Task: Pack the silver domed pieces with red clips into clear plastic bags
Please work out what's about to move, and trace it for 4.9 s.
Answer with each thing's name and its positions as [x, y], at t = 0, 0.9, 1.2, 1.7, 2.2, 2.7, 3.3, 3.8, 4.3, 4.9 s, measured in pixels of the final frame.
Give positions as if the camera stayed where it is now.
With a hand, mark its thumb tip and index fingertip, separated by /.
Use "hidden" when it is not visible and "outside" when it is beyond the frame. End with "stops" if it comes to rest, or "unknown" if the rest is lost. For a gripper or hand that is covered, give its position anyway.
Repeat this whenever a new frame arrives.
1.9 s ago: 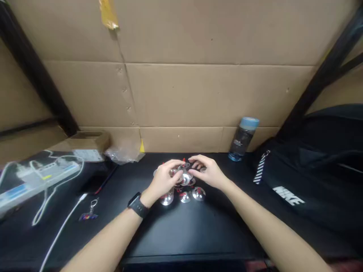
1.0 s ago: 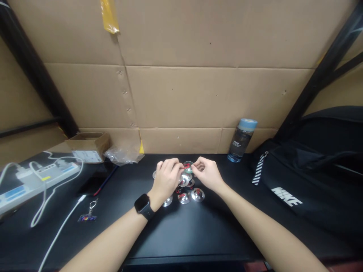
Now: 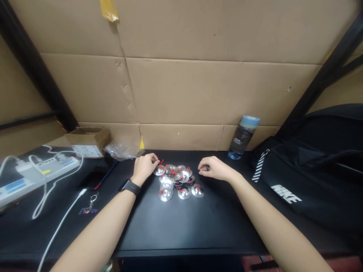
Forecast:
silver domed piece: hidden [185, 175] [183, 167] [185, 172] [203, 157] [204, 167] hidden hidden hidden hidden
silver domed piece: hidden hidden hidden hidden hidden hidden hidden [170, 168] [178, 169] [168, 158]
red clip: hidden hidden [184, 171] [166, 164] [154, 159] [157, 161] hidden hidden hidden hidden
left hand: [158, 161]/[158, 162] [163, 161]/[165, 163] [171, 164]/[172, 166] [181, 172]/[181, 173] [151, 161]/[150, 163] [155, 162]/[154, 165] [164, 161]/[166, 162] [175, 168]/[176, 165] [186, 174]/[186, 165] [173, 163]/[170, 152]
right hand: [201, 173]/[199, 171] [180, 184]/[184, 177] [184, 176]/[185, 164] [185, 178]/[180, 164] [206, 163]/[202, 157] [206, 173]/[204, 167] [183, 178]/[180, 179] [184, 174]/[184, 176] [187, 165]/[186, 167] [190, 170]/[189, 171]

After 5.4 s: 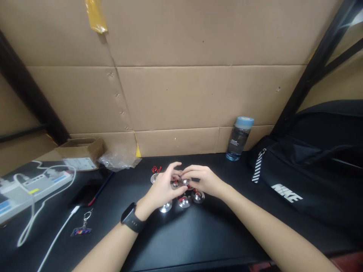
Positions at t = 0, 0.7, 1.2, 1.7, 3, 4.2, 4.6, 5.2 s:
silver domed piece: [183, 180] [203, 174] [203, 174] [204, 174] [204, 174] hidden hidden hidden
silver domed piece: hidden hidden hidden hidden hidden [186, 182] [187, 168] [184, 174]
left hand: [186, 188]/[184, 165] [187, 194]/[193, 188] [187, 190]/[192, 187] [187, 191]/[191, 190] [181, 188]/[184, 193] [152, 171]/[153, 169] [166, 171]/[169, 170] [178, 176]/[180, 175]
right hand: [188, 181]/[180, 181] [207, 170]/[205, 170] [208, 177]/[205, 175] [205, 178]/[201, 176] [204, 178]/[200, 175] [190, 179]/[181, 179] [193, 167]/[185, 166] [183, 184]/[180, 170]

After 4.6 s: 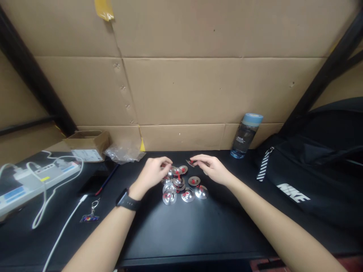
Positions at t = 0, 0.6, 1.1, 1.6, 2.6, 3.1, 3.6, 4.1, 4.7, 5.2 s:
silver domed piece: [192, 162] [189, 168] [189, 167] [210, 159] hidden hidden hidden hidden hidden hidden
silver domed piece: [194, 181] [194, 181] [194, 181] [194, 181] [193, 180] [192, 180] [198, 191] [208, 166] stops
red clip: hidden [185, 166] [172, 163] [161, 161] hidden hidden hidden hidden hidden hidden
red clip: hidden hidden hidden [196, 181] [192, 179] [190, 177] [188, 172] [163, 162] [164, 162] hidden
left hand: [171, 165]/[173, 164] [182, 170]/[185, 169] [184, 170]/[186, 169] [158, 161]/[159, 161] [171, 164]/[175, 165] [188, 179]/[191, 178] [184, 169]/[184, 170] [161, 160]/[162, 161] [161, 164]/[164, 164] [165, 163]/[168, 159]
right hand: [198, 162]/[190, 161] [188, 178]/[185, 164] [193, 176]/[187, 162] [211, 166]/[203, 156] [196, 178]/[192, 182] [192, 179]/[188, 177] [201, 190]/[195, 187] [207, 164]/[207, 161] [212, 168]/[210, 166] [207, 204]/[194, 190]

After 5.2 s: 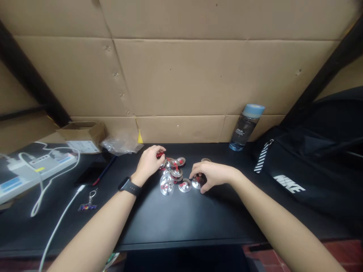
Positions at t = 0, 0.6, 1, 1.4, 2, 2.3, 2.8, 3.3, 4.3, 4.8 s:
silver domed piece: [198, 181] [190, 165] [186, 165] [184, 166] [206, 156] [207, 162] [206, 162] [206, 162] stops
silver domed piece: hidden hidden hidden hidden hidden hidden hidden [172, 168] [180, 173] [177, 164]
red clip: [199, 179] [192, 163] [187, 164] [174, 159] [159, 153] [160, 154] hidden hidden hidden hidden
red clip: hidden hidden hidden hidden hidden hidden hidden hidden [182, 174] [172, 158]
left hand: [163, 155]/[166, 152] [180, 167]/[182, 167] [184, 167]/[185, 170] [181, 168]/[180, 171] [157, 152]/[155, 156] [159, 155]/[157, 158] [174, 168]/[180, 165] [176, 167]/[178, 167] [182, 171]/[184, 172] [178, 167]/[179, 167]
right hand: [203, 195]/[191, 182] [192, 165]/[193, 166] [187, 168]/[187, 167] [185, 175]/[181, 163] [206, 162]/[201, 153] [210, 168]/[204, 160] [206, 169]/[201, 163] [206, 166]/[203, 165] [180, 187]/[177, 174] [177, 175]/[177, 157]

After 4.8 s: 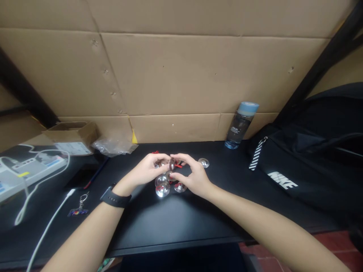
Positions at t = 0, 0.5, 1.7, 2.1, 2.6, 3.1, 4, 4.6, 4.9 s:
silver domed piece: [172, 164] [197, 149] [204, 165] [203, 164] hidden hidden hidden hidden hidden
silver domed piece: hidden hidden [166, 164] [166, 164] [175, 161] [181, 160] [180, 161] [194, 152] [200, 156]
red clip: [166, 158] [159, 147] hidden hidden hidden hidden hidden hidden hidden
red clip: hidden hidden hidden hidden [175, 165] [175, 164] [175, 162] [153, 150] [155, 153]
left hand: [173, 167]/[174, 167] [158, 151]/[156, 153] [166, 167]/[172, 164] [167, 162]/[170, 163] [173, 161]/[173, 160] [180, 163]/[183, 160] [175, 160]/[175, 163] [150, 151]/[150, 154] [152, 154]/[152, 157]
right hand: [172, 175]/[172, 157] [194, 156]/[192, 145] [207, 167]/[200, 163] [206, 168]/[199, 162] [180, 172]/[175, 155] [182, 166]/[176, 150] [183, 168]/[177, 157] [194, 158]/[191, 148] [201, 163]/[198, 156]

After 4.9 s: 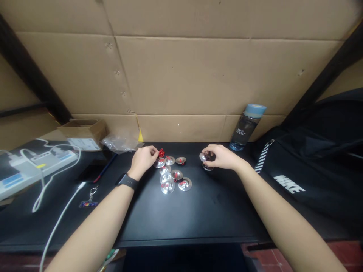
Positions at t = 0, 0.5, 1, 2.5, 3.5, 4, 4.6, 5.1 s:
silver domed piece: [205, 156] [208, 163] [208, 164] hidden hidden hidden hidden hidden
silver domed piece: [160, 162] [160, 162] [160, 162] [181, 161] [184, 163] [188, 162] [211, 153] [208, 163]
red clip: hidden hidden hidden [184, 163] [182, 158] [170, 155] [159, 152] [160, 151]
left hand: [158, 153]/[158, 155] [162, 153]/[161, 156] [162, 160]/[162, 161] [179, 154]/[179, 152] [184, 161]/[179, 157] [175, 152]/[169, 150] [159, 153]/[161, 150] [161, 153]/[161, 151]
right hand: [206, 163]/[203, 156] [212, 169]/[206, 163] [211, 171]/[204, 164] [184, 171]/[180, 154] [182, 172]/[180, 157] [186, 170]/[182, 157] [208, 160]/[208, 150] [210, 171]/[205, 163]

